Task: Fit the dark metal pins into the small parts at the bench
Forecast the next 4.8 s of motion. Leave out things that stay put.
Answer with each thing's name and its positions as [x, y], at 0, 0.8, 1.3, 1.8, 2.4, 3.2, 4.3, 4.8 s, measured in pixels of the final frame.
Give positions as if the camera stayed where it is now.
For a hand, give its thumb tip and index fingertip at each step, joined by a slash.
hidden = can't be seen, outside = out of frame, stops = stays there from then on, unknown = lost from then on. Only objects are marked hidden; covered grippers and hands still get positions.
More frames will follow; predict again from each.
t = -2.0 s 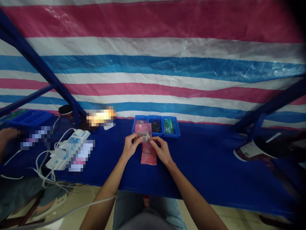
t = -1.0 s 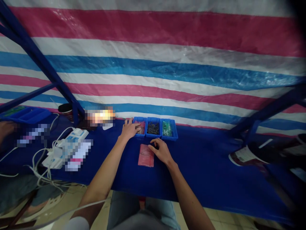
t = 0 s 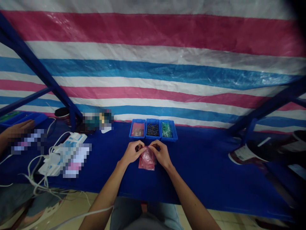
pink plastic bag: [147, 157] [146, 154] [150, 148] [149, 152] [145, 148] [147, 147] [147, 149] [147, 150]
left hand: [146, 148]/[144, 148] [143, 145]/[141, 144] [143, 144]/[145, 147] [145, 145]/[144, 145] [141, 142]/[141, 141] [148, 147]/[146, 143] [148, 150]/[147, 148] [147, 148]/[146, 150]

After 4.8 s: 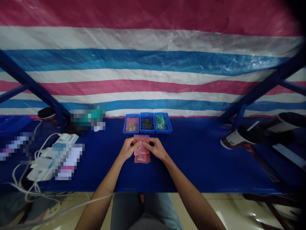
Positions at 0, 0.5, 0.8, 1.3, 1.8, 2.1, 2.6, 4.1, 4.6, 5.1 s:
pink plastic bag: [142, 145] [141, 147] [140, 148] [131, 129] [131, 122] stops
pink plastic bag: [142, 158] [142, 158] [142, 158] [142, 158] [142, 158] [142, 158] [142, 158] [140, 154] [143, 148] [142, 142]
left hand: [141, 142]/[141, 144] [141, 143]/[140, 144] [140, 141]/[136, 145] [131, 130]/[130, 131] [129, 120]/[127, 120] [129, 122]/[128, 122] [133, 122]/[130, 117] [137, 143]/[136, 137] [139, 145]/[137, 150] [139, 145]/[138, 147]
right hand: [143, 144]/[140, 143] [144, 142]/[142, 145] [142, 143]/[142, 144] [150, 135]/[149, 135] [143, 148]/[146, 143] [144, 148]/[146, 143] [144, 149]/[146, 143] [143, 144]/[144, 142] [142, 146]/[142, 144] [140, 149]/[141, 147]

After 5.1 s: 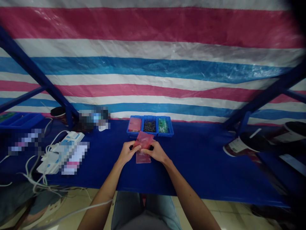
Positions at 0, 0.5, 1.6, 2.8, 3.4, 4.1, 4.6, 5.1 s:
pink plastic bag: [144, 142] [143, 142] [143, 141] [148, 134] [146, 136] [145, 136] [134, 120] [137, 125]
left hand: [141, 146]/[140, 148] [141, 146]/[141, 146] [140, 145]/[138, 152] [146, 139]/[142, 145] [144, 140]/[141, 145] [143, 140]/[141, 145] [133, 121]/[131, 125] [136, 124]/[136, 115]
right hand: [142, 150]/[143, 148] [142, 149]/[143, 149] [143, 149]/[141, 148] [148, 140]/[145, 139] [147, 141]/[144, 140] [148, 140]/[149, 146] [150, 138]/[147, 144] [146, 142]/[147, 145]

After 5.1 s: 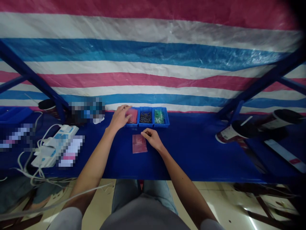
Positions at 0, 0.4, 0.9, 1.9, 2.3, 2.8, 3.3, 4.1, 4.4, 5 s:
pink plastic bag: [139, 144] [139, 144] [141, 143] [143, 137] [142, 140] stops
left hand: [131, 115]/[131, 106] [132, 120]/[134, 113] [133, 118]/[136, 109] [142, 136]/[142, 134] [142, 138]/[142, 140] [142, 137]/[139, 142] [142, 136]/[140, 141] [141, 136]/[139, 141] [141, 136]/[139, 140] [140, 135]/[137, 139]
right hand: [142, 133]/[143, 136] [136, 144]/[137, 134] [138, 143]/[141, 135] [142, 136]/[141, 136] stops

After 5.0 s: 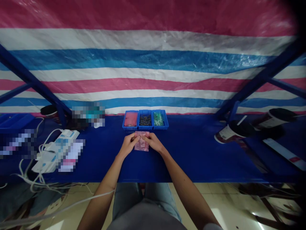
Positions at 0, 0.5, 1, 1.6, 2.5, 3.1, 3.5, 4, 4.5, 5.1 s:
pink plastic bag: [142, 141] [140, 141] [131, 117] [132, 120] hidden hidden hidden [130, 119] stops
small blue plastic bin: [145, 119] [145, 119] [145, 119] [145, 119] [145, 122] [145, 125] [145, 125] [147, 127] [146, 129] [146, 131]
bunch of dark metal pins: [145, 121] [145, 121] [145, 121] [145, 121] [145, 124] [145, 127] [144, 129] [146, 133] hidden hidden
left hand: [140, 137]/[137, 141] [139, 136]/[136, 141] [129, 112]/[127, 117] [136, 119]/[134, 113] [145, 112]/[146, 111] [149, 114]/[149, 114] [150, 116]/[150, 116] [151, 126]/[152, 126] [148, 131]/[151, 130] [144, 138]/[150, 137]
right hand: [142, 137]/[141, 140] [142, 136]/[143, 142] [147, 131]/[143, 142] [145, 132]/[143, 142] [145, 132]/[143, 128] [141, 146]/[139, 140] [139, 147]/[133, 144] [137, 146]/[133, 145] [137, 146]/[134, 145] [139, 146]/[138, 146]

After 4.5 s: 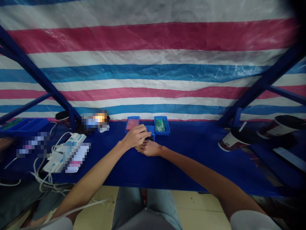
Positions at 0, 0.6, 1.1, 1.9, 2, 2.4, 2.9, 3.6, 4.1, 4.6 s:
small blue plastic bin: [148, 134] [147, 136] [147, 133] [147, 133] [147, 133] [146, 127] stops
left hand: [149, 135]/[152, 135] [145, 142]/[151, 141] [143, 137]/[149, 135] [143, 136]/[149, 134] [144, 135]/[149, 133] [148, 118]/[149, 117] [152, 115]/[151, 117] [128, 132]/[126, 126] [130, 148]/[130, 141] [132, 142]/[134, 143]
right hand: [139, 151]/[136, 149] [141, 151]/[140, 151] [139, 151]/[137, 150] [138, 152]/[136, 149] [138, 152]/[136, 149] [139, 152]/[135, 149] [139, 152]/[135, 149] [162, 136]/[159, 136] [161, 146]/[160, 143] [149, 139]/[146, 138]

